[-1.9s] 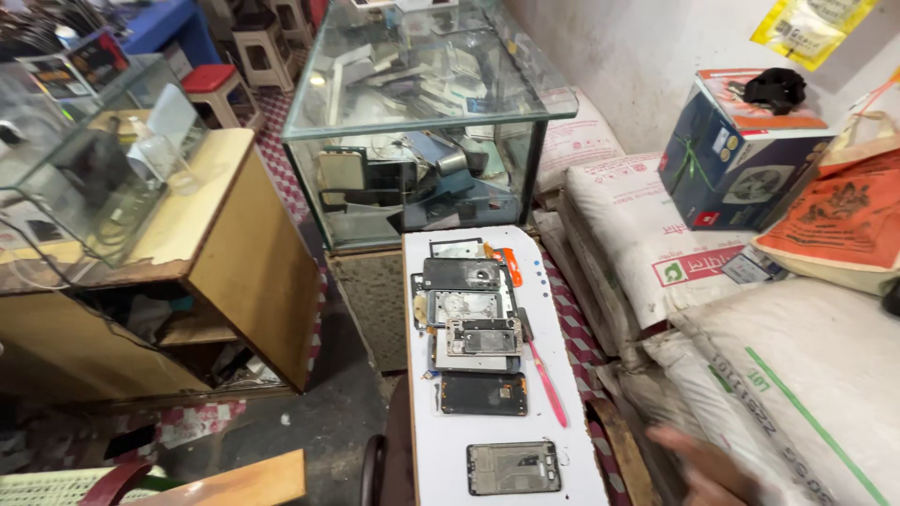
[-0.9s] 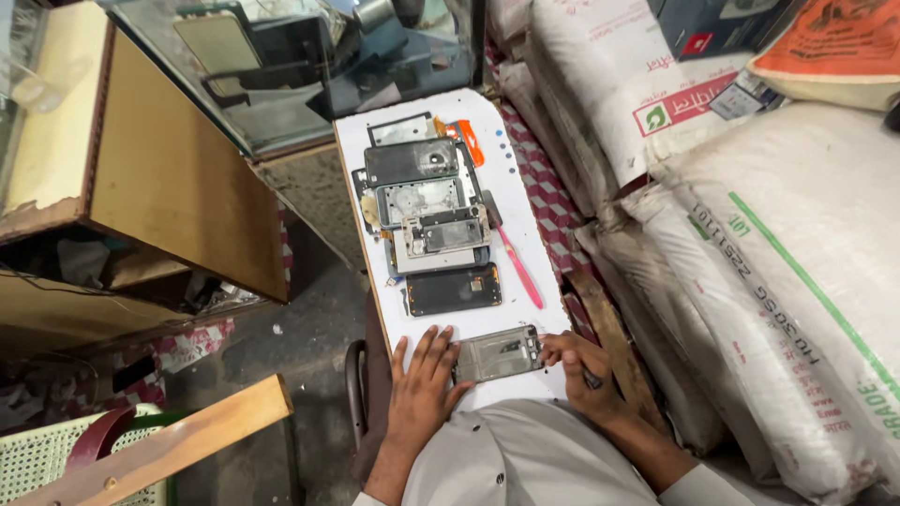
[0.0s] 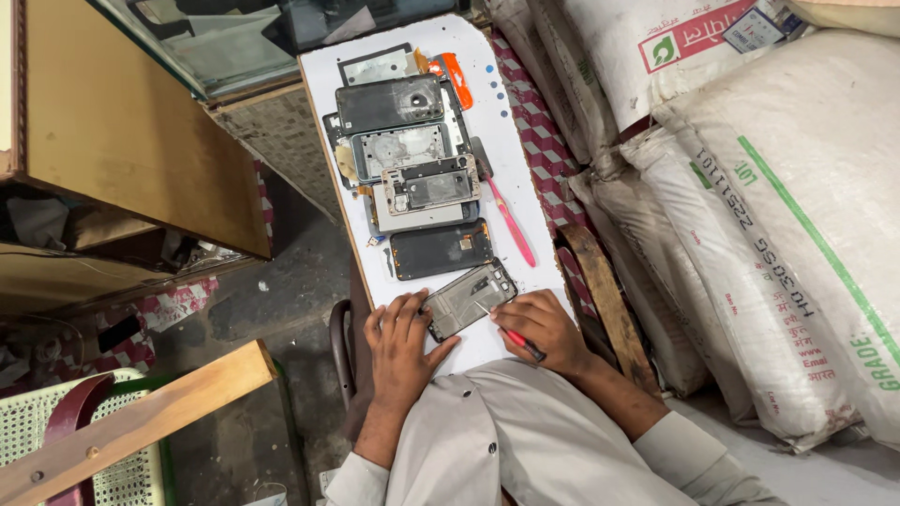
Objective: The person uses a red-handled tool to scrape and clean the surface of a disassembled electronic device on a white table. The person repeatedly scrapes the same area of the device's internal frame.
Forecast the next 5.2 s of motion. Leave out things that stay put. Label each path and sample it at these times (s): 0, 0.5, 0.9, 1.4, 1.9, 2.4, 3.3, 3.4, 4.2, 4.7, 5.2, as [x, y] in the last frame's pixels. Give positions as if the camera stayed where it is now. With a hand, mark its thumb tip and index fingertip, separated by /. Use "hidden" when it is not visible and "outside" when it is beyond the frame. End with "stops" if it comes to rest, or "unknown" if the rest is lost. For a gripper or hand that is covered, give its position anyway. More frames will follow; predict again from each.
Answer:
red-handled screwdriver: [515, 337] [514, 331] [520, 320] [512, 324] [516, 326] [513, 324] [516, 321] [516, 320] [509, 323] [512, 327] [513, 317]
right hand: [503, 336]/[495, 318] [502, 325]/[492, 309] [506, 311]/[498, 293] [501, 317]/[489, 298] [503, 318]/[494, 302] [499, 315]/[493, 299] stops

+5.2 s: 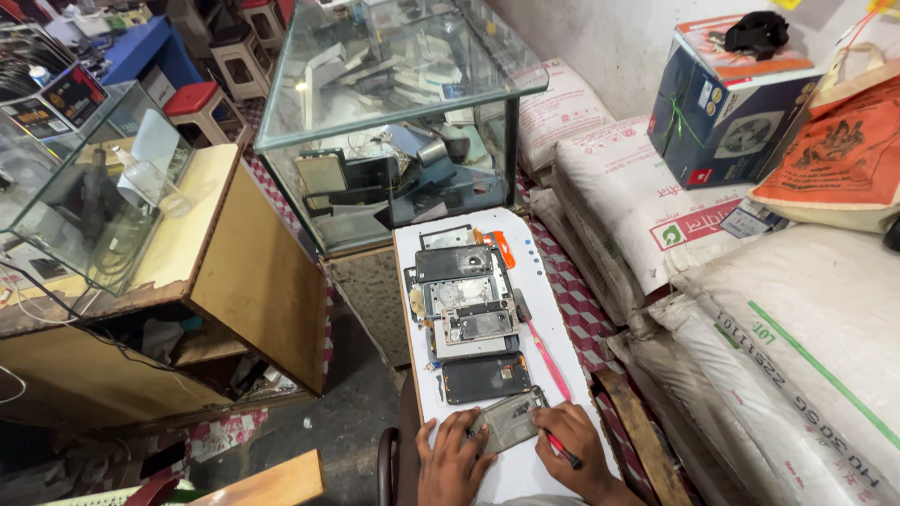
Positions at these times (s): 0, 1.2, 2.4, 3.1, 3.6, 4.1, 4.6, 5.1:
red-handled screwdriver: [555, 443] [557, 445] [552, 455] [559, 443] [551, 451] [549, 449] [546, 453] [548, 460]

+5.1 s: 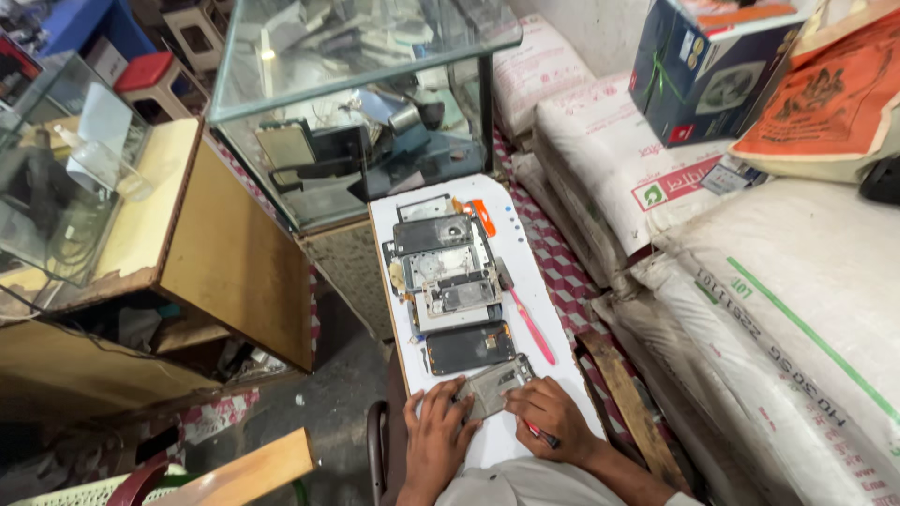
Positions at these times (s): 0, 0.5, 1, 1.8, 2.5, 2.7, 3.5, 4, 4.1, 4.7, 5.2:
red-handled screwdriver: [534, 430] [542, 437] [544, 430] [545, 422] [550, 429] [550, 427] [551, 433] [551, 424] stops
left hand: [478, 427]/[470, 401] [483, 435]/[474, 407] [485, 436]/[476, 409] [483, 438]/[475, 411] stops

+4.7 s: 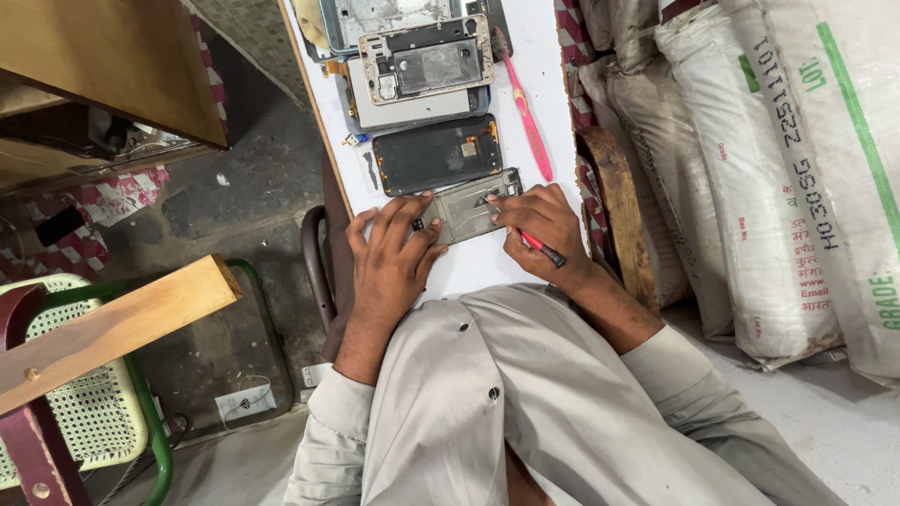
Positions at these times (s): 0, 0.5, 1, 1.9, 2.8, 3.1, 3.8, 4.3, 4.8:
red-handled screwdriver: [532, 240] [535, 235] [539, 244] [489, 134] [493, 124] [497, 119] [493, 125] [490, 133] [494, 123]
gray metal phone frame: [468, 209] [470, 204] [473, 214] [428, 84] [431, 81] stops
right hand: [514, 227]/[501, 220] [514, 221]/[501, 214] [519, 232]/[503, 223] [461, 118]/[456, 105] [469, 104]/[462, 93] stops

